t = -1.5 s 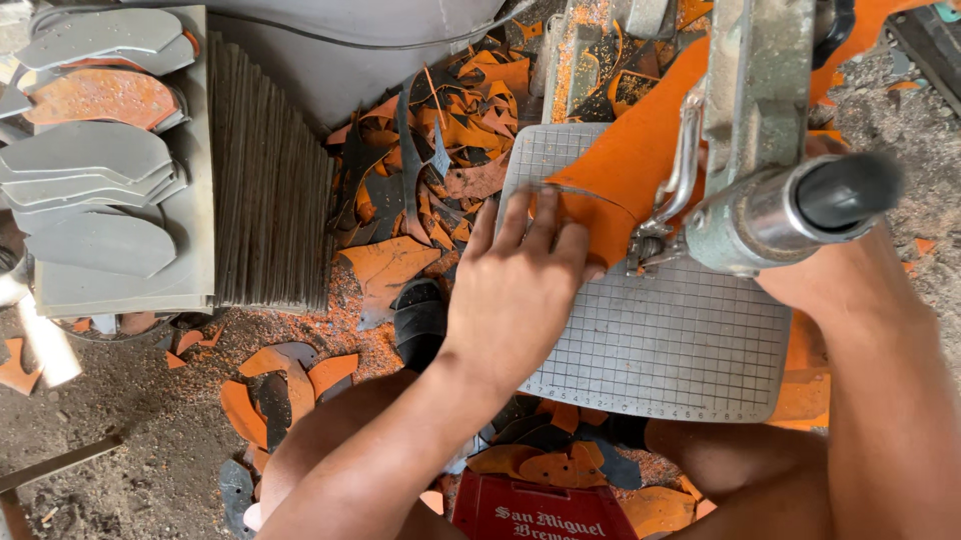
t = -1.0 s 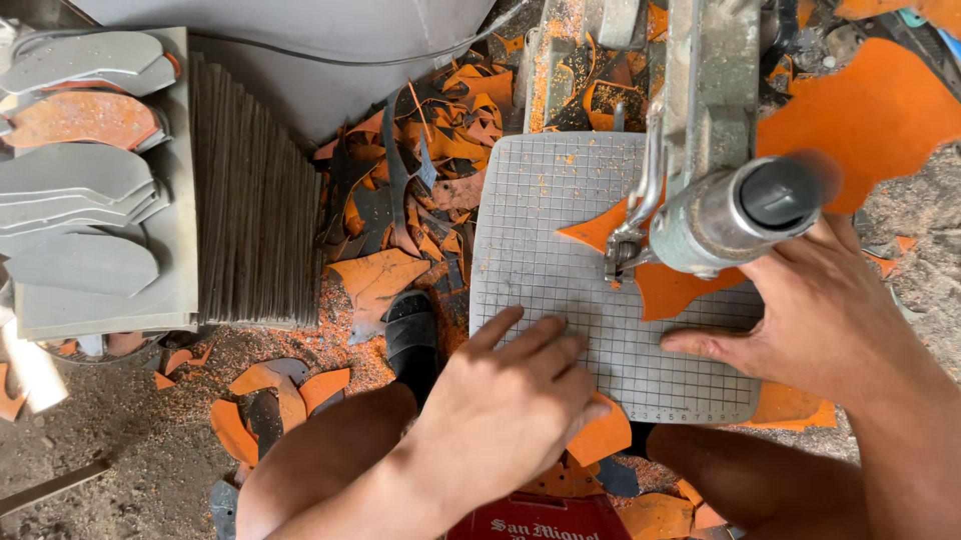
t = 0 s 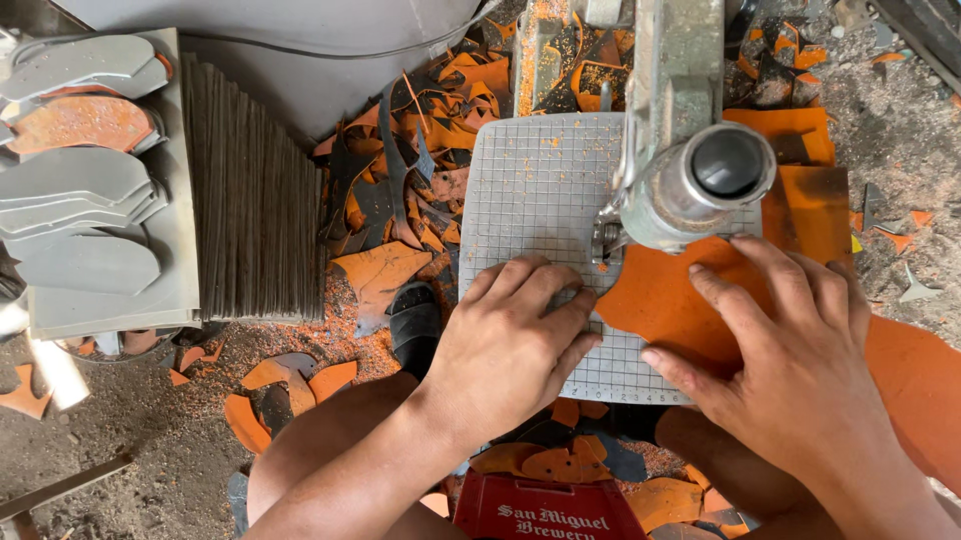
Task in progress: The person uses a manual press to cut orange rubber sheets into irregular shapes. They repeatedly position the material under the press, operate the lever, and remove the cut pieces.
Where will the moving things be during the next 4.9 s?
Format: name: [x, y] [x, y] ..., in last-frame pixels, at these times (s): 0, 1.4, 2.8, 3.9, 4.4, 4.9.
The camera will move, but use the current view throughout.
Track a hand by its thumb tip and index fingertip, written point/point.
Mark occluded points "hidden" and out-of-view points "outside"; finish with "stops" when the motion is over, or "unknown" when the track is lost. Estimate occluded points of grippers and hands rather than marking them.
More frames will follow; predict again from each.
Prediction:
large orange rubber sheet: [766, 322] [693, 244] [807, 325] [802, 347] [796, 370] [593, 339]
left hand: [595, 341]/[589, 300] [585, 429]/[620, 308] [583, 419]/[620, 300] [577, 414]/[617, 302] [582, 419]/[617, 302] [640, 490]/[588, 319]
right hand: [654, 361]/[702, 276] [659, 291]/[696, 238] [638, 280]/[697, 255] [641, 286]/[702, 254] [634, 295]/[698, 253] [636, 370]/[661, 314]

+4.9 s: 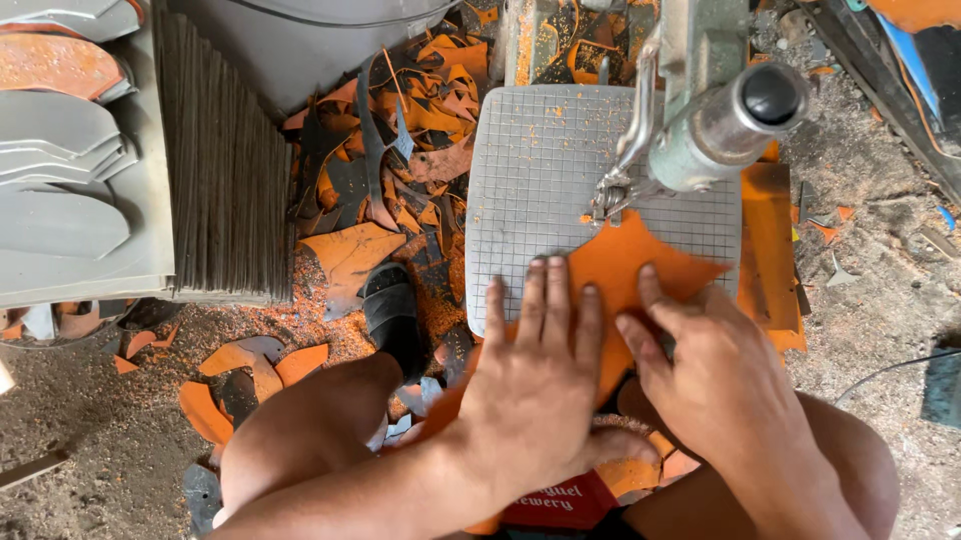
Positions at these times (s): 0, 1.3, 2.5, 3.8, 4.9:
large orange rubber sheet: [586, 307] [515, 341] [518, 338] [546, 300] [516, 278]
left hand: [634, 440]/[584, 287] [606, 379]/[578, 293] [614, 368]/[575, 287] [624, 342]/[586, 246] [597, 321]/[567, 225]
right hand: [625, 337]/[645, 287] [676, 346]/[648, 306] [673, 331]/[645, 292] [663, 301]/[648, 262] [633, 294]/[625, 256]

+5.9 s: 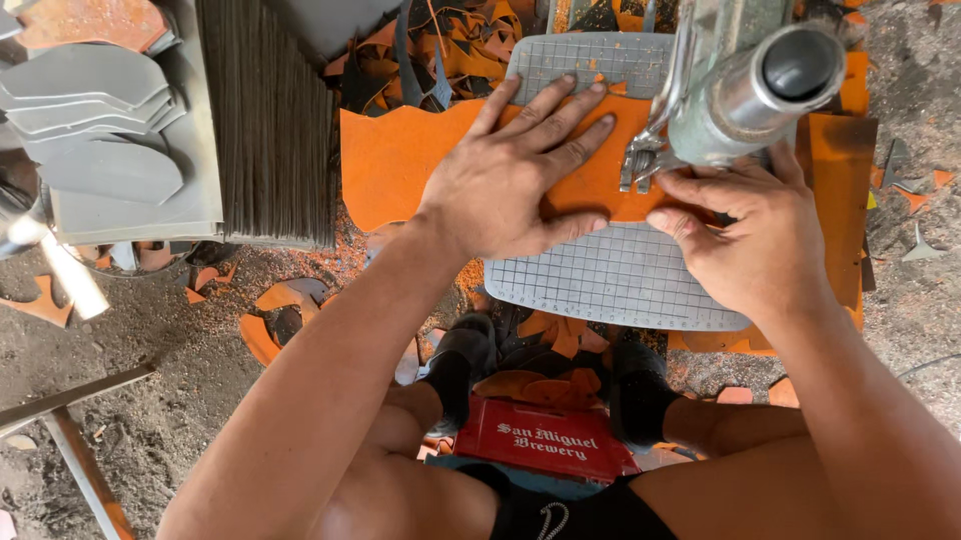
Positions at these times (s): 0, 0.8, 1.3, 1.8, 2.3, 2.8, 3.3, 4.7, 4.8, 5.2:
large orange rubber sheet: [526, 162] [534, 112] [562, 78] [608, 70] [638, 85] [635, 60] [455, 163] [447, 242] stops
left hand: [608, 227]/[611, 115] [598, 209]/[623, 109] [594, 187]/[627, 103] [591, 161]/[630, 93] [605, 138]/[635, 76] [613, 132]/[661, 73] [544, 254]/[521, 205] [584, 276]/[576, 192] stops
right hand: [654, 212]/[666, 178] [669, 218]/[673, 176] [658, 209]/[673, 172] [707, 223]/[691, 186] [696, 219]/[687, 177] [665, 224]/[680, 181] [668, 228]/[673, 203] stops

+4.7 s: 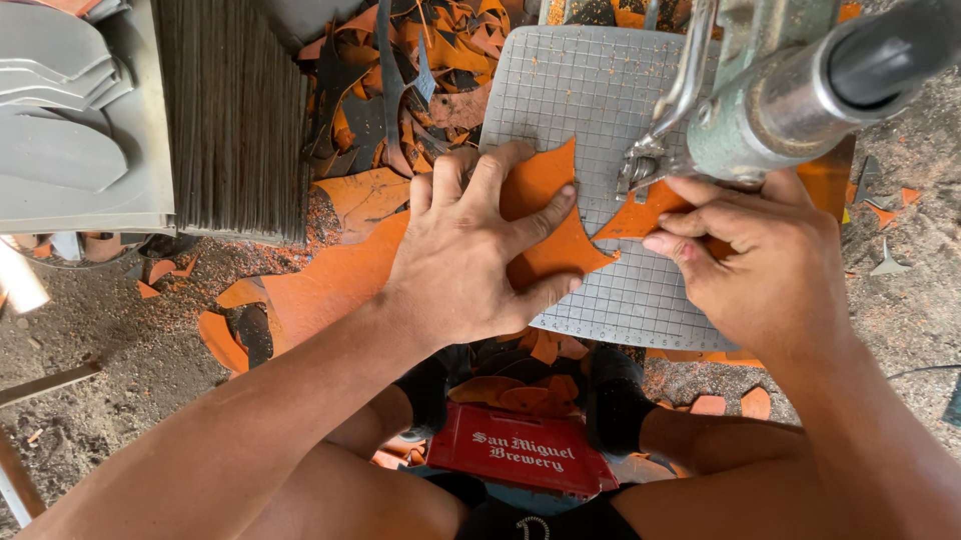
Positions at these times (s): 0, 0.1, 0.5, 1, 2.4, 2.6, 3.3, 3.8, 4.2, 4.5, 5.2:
large orange rubber sheet: [428, 252] [426, 251] [428, 248] [427, 244] [434, 226] [435, 222] [461, 244] [469, 222] [477, 206] [479, 187] [479, 168]
curved orange rubber piece: [661, 214] [661, 213] [661, 216] [657, 217] [690, 185] [690, 184] [631, 394] [515, 367] stops
small triangular orange scrap: hidden hidden hidden hidden hidden hidden [626, 214] [634, 219] [721, 292] [681, 273] [681, 273]
left hand: [572, 292]/[565, 203] [571, 290]/[564, 201] [568, 292]/[568, 201] [570, 285]/[569, 196] [579, 247]/[567, 159] [578, 241]/[567, 153] [553, 293]/[551, 207] [549, 298]/[562, 192] [563, 274]/[574, 171] [574, 250]/[588, 148] [568, 237]/[584, 130]
right hand: [654, 241]/[664, 214] [654, 239]/[665, 212] [658, 243]/[661, 219] [656, 241]/[666, 216] [657, 191]/[675, 158] [658, 192]/[677, 153] [661, 337]/[666, 294] [629, 292]/[634, 243] [661, 274]/[679, 233] [650, 237]/[658, 211] [645, 224]/[656, 204]

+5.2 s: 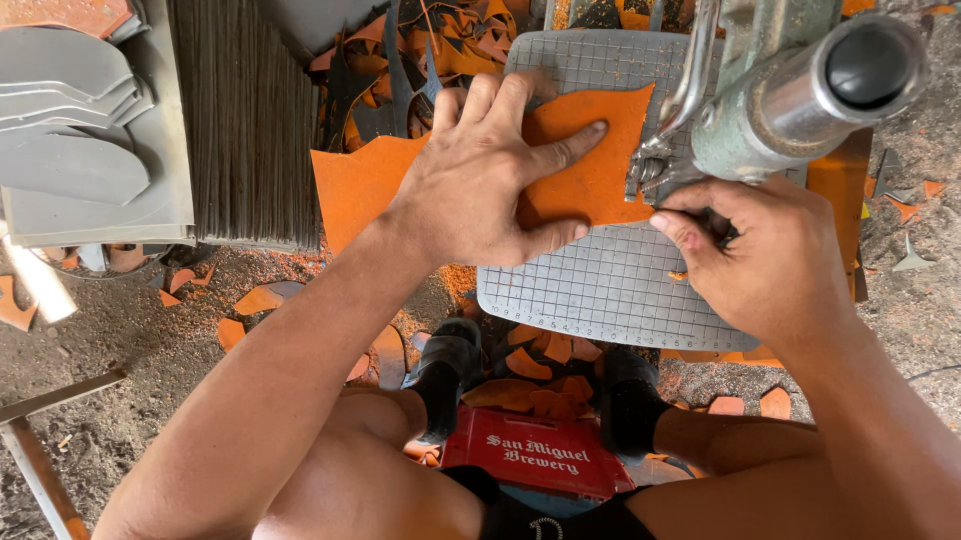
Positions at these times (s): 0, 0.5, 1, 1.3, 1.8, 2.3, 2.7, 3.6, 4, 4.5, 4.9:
large orange rubber sheet: [488, 172] [484, 177] [496, 223] [504, 245] [528, 266] [546, 262] [549, 261] [561, 273] [597, 322] [693, 317] [728, 310]
left hand: [579, 238]/[592, 131] [584, 232]/[583, 123] [608, 236]/[565, 144] [613, 240]/[562, 155] [632, 233]/[548, 162] [598, 407]/[581, 304] [588, 351]/[596, 281] [614, 342]/[616, 267] [667, 356]/[623, 275] [561, 351]/[553, 277] [586, 317]/[590, 247]
right hand: [657, 224]/[667, 203] [667, 205]/[670, 187] [677, 190]/[685, 175] [673, 184]/[690, 165] [678, 176]/[693, 172] [678, 175]/[693, 167] [683, 171]/[698, 168] [688, 166]/[702, 157] [725, 149]/[755, 110] [628, 391]/[661, 288] [646, 366]/[674, 275]

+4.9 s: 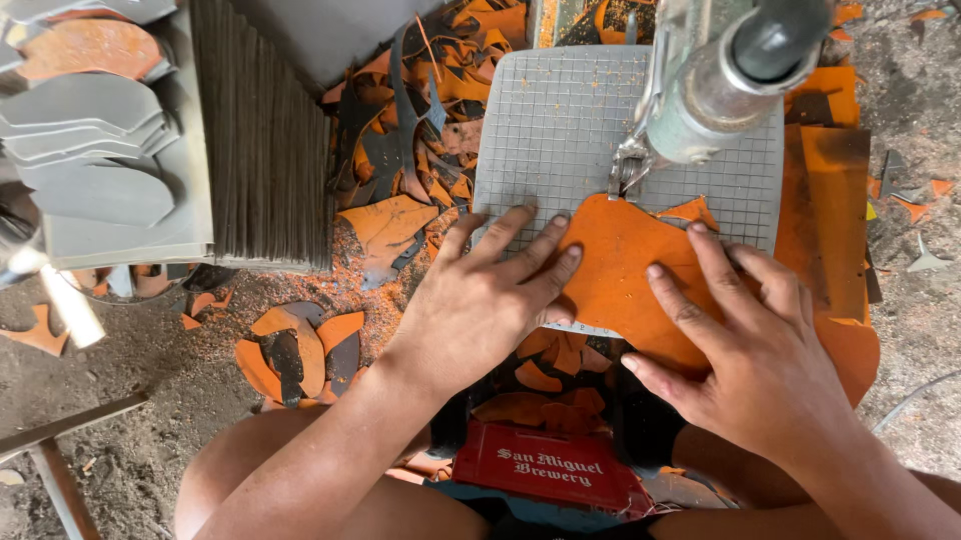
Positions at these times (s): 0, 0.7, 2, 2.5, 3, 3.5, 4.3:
large orange rubber sheet: [706, 307] [700, 306] [726, 270] [732, 257] [735, 240] [739, 227] [737, 207]
left hand: [569, 317]/[572, 249] [565, 311]/[572, 246] [592, 296]/[586, 230] [598, 285]/[591, 216] [598, 273]/[589, 203] [600, 264]/[587, 186] [609, 256]/[582, 173]
right hand: [632, 366]/[655, 275] [626, 366]/[667, 278] [651, 318]/[679, 243] [658, 308]/[686, 231] [657, 302]/[682, 221] [658, 289]/[680, 209] [674, 268]/[699, 192]

